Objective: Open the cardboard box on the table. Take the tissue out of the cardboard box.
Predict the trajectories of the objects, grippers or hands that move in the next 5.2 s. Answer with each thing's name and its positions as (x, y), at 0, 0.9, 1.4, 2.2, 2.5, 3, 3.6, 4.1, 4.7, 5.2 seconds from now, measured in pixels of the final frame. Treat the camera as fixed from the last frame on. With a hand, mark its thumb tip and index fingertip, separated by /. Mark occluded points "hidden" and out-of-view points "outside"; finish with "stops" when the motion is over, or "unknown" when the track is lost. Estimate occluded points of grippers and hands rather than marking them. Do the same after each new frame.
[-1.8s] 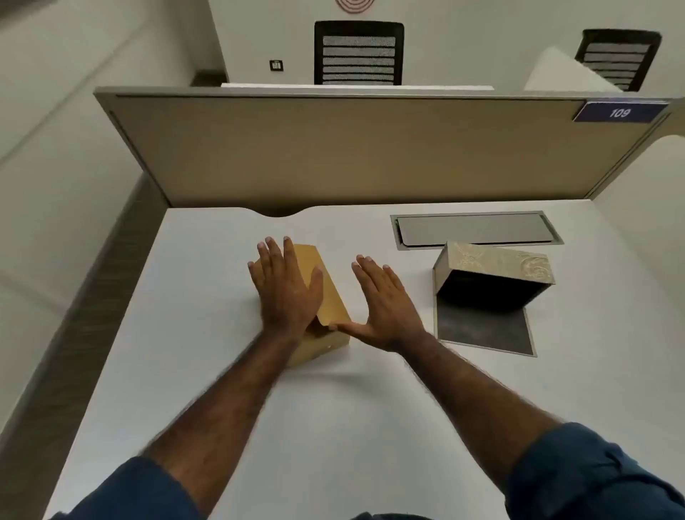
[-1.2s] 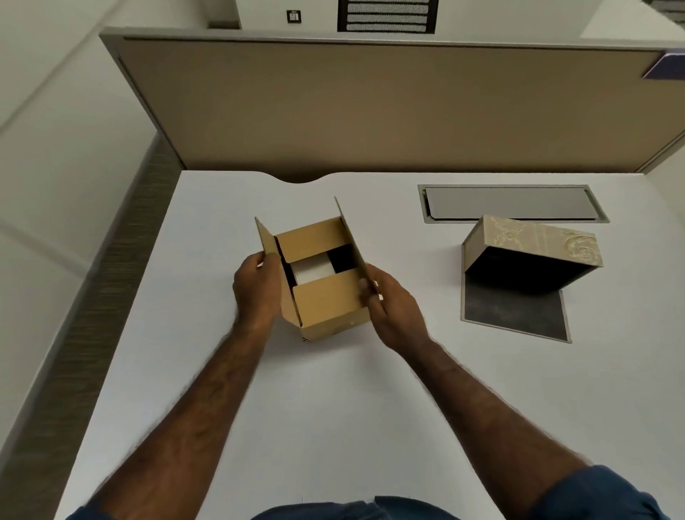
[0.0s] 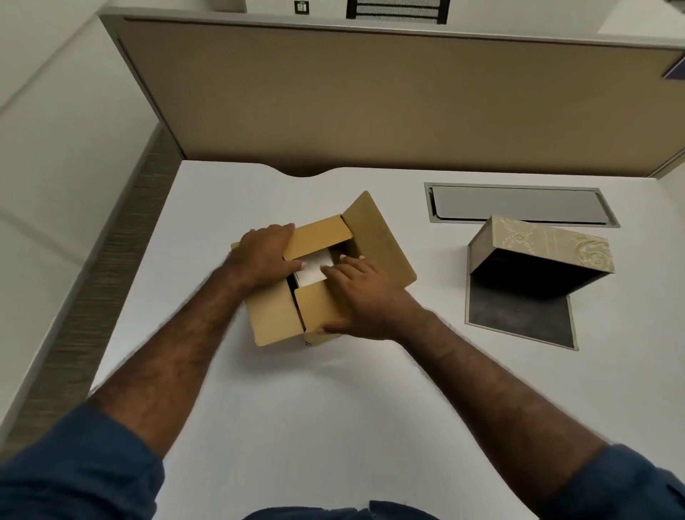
brown cardboard box: (319, 277) (328, 294) (326, 293) (327, 295) (327, 294) (325, 293) (324, 296) (298, 289) stops
stack of white tissues: (314, 269) (314, 269) (314, 269) (313, 285) (311, 283) (311, 283) (321, 265) (423, 297) (650, 373) (656, 352)
left hand: (306, 263)/(290, 224) (267, 239)/(257, 227) (298, 301)/(297, 277) (287, 308)/(291, 285) (288, 309)/(291, 287) (283, 308)/(288, 287) (284, 303)/(270, 276) (318, 226)/(337, 242) (526, 291)/(506, 285) (548, 305)/(534, 302)
right hand: (319, 326)/(325, 266) (360, 382)/(368, 353) (312, 267)/(332, 275) (308, 287)/(322, 290) (303, 291)/(317, 285) (304, 284)/(322, 284) (312, 260)/(306, 269) (393, 263)/(379, 279) (556, 332)/(524, 347) (626, 342)/(592, 353)

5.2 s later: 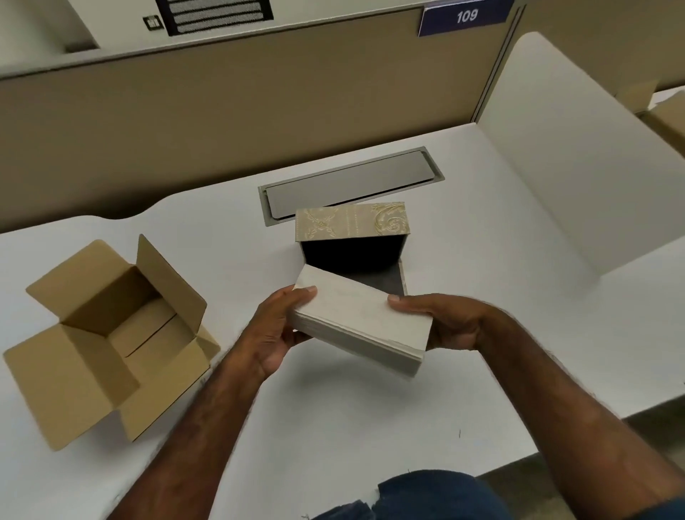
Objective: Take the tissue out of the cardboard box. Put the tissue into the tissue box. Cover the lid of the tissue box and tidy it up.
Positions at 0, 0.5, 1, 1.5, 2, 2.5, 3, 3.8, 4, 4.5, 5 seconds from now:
stack of white tissues: (360, 319) (373, 277) (377, 262) (377, 255) (380, 253) stops
beige patterned tissue box with hinged lid: (352, 238) (352, 238) (352, 238) (352, 238) (352, 238) (352, 238) (352, 238) (354, 238) (354, 247) (357, 257) (356, 260)
left hand: (314, 292)/(316, 290) (320, 280)/(318, 280) (324, 272)/(324, 276) (322, 271)/(323, 278) (319, 281)/(318, 292) (318, 284)/(317, 273) (305, 263)/(300, 254) (332, 259)/(302, 219) (332, 275)/(298, 224) (329, 297)/(303, 238) (326, 300)/(303, 244)
right hand: (390, 304)/(380, 319) (410, 275)/(402, 280) (407, 265)/(401, 277) (409, 269)/(404, 267) (406, 278)/(404, 262) (390, 301)/(407, 263) (393, 274)/(421, 239) (385, 288)/(391, 213) (388, 301)/(392, 226) (399, 295)/(399, 241) (397, 288)/(402, 245)

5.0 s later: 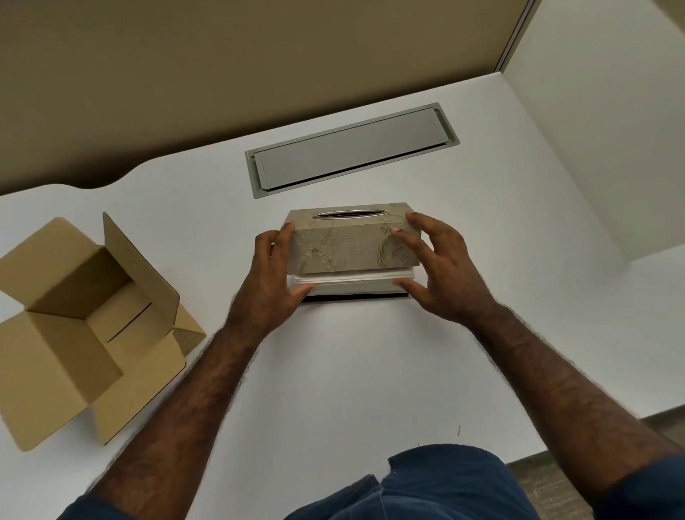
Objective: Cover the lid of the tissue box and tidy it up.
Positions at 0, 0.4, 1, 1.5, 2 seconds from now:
beige patterned tissue box with hinged lid: (351, 240) (352, 246) (353, 252) (353, 261) (352, 264)
left hand: (315, 288)/(287, 224) (314, 290)/(295, 245) (314, 296)/(297, 258) (309, 305)/(300, 275) (322, 297)/(304, 265)
right hand: (396, 275)/(402, 226) (401, 279)/(407, 233) (403, 282)/(406, 245) (402, 291)/(405, 267) (385, 291)/(394, 257)

